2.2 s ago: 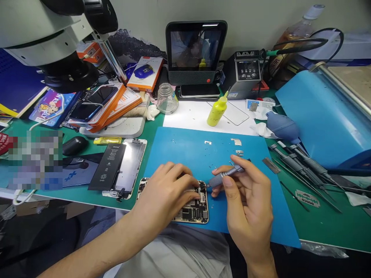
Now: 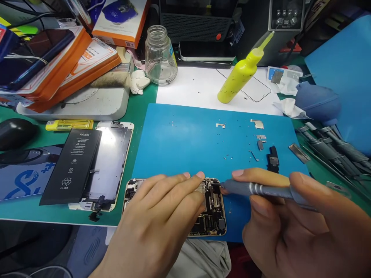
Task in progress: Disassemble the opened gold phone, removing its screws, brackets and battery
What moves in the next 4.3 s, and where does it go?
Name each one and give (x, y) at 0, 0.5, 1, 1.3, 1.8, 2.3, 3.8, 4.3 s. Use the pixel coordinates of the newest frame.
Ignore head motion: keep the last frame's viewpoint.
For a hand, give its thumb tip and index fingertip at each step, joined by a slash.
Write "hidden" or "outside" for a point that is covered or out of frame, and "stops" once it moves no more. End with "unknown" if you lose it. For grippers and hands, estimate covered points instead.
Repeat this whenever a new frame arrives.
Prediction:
gray precision screwdriver: (268, 191) (264, 189) (259, 188) (248, 190) (252, 199) (278, 199) (314, 191) (310, 191)
opened gold phone: (175, 207) (174, 206) (174, 206) (172, 207) (172, 211) (177, 215) (178, 214) (177, 212)
left hand: (198, 203)/(208, 195) (193, 202)/(206, 195) (196, 201)/(205, 199) (199, 199)/(206, 194) (200, 199)/(214, 190) (213, 190)/(211, 194) (221, 197)/(221, 184) (214, 192)/(218, 189)

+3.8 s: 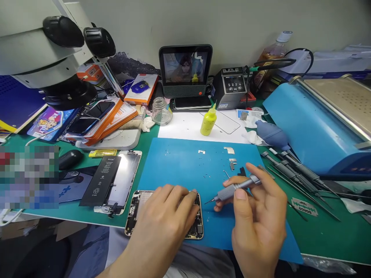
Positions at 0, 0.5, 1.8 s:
opened gold phone: (165, 215) (164, 215) (157, 196)
left hand: (194, 202)/(197, 194) (192, 200)/(196, 199) (166, 164)/(171, 167)

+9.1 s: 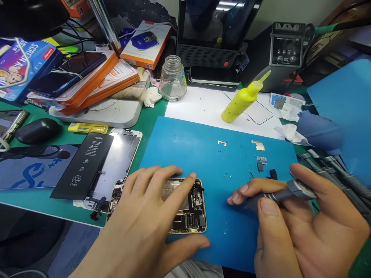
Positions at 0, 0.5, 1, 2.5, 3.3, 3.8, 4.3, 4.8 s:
gray precision screwdriver: (275, 197) (277, 199) (283, 200) (275, 198) (267, 204) (276, 208) (271, 208) (266, 208)
left hand: (192, 219)/(196, 177) (195, 196)/(196, 195) (203, 195)/(204, 191) (193, 235)/(204, 198) (175, 228)/(177, 204) (178, 226)/(178, 205) (169, 223)/(179, 206) unknown
right hand: (254, 187)/(279, 160) (257, 194)/(284, 166) (259, 200)/(287, 169) (250, 195)/(287, 166) (243, 195)/(282, 172) (249, 189)/(279, 168) unknown

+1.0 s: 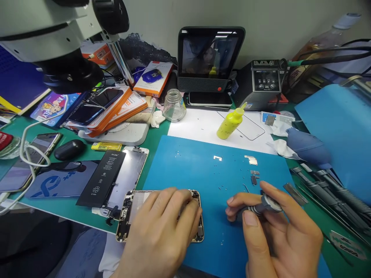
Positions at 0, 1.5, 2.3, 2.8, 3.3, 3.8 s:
gray precision screwdriver: (259, 208) (255, 207) (247, 212) (253, 214) (249, 215) (246, 215)
left hand: (197, 204)/(199, 202) (191, 245)/(200, 209) (174, 235)/(176, 212) (177, 233)/(177, 214) (169, 231)/(178, 216) unknown
right hand: (243, 209)/(258, 181) (237, 205)/(261, 179) (231, 205)/(255, 184) (234, 199)/(253, 181) unknown

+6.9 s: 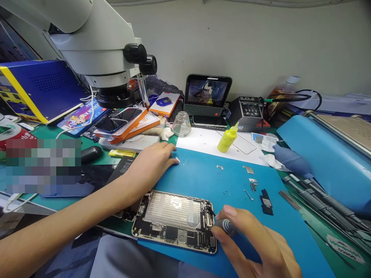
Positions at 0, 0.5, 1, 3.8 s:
gray precision screwdriver: (225, 225) (228, 230) hidden (252, 223)
left hand: (178, 161)/(176, 153) (178, 164)/(177, 157) (180, 202)/(184, 201) (179, 168)/(181, 171)
right hand: (226, 220)/(218, 214) (226, 222)/(218, 215) (243, 245)/(225, 222) (239, 219)/(245, 199)

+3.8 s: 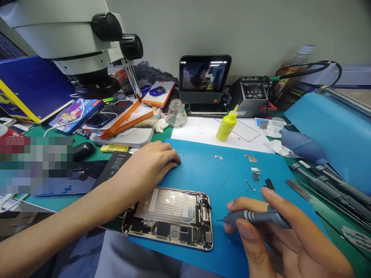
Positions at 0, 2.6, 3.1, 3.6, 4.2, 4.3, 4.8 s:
gray precision screwdriver: (252, 219) hidden hidden (254, 215) (249, 218) (251, 218) (282, 217)
opened gold phone: (168, 217) hidden hidden hidden (175, 217) stops
right hand: (238, 213)/(245, 190) (226, 242)/(194, 217) (231, 236)/(209, 211) (241, 223)/(257, 189) (241, 226)/(255, 191) (246, 221)/(258, 190) (270, 207)/(289, 184)

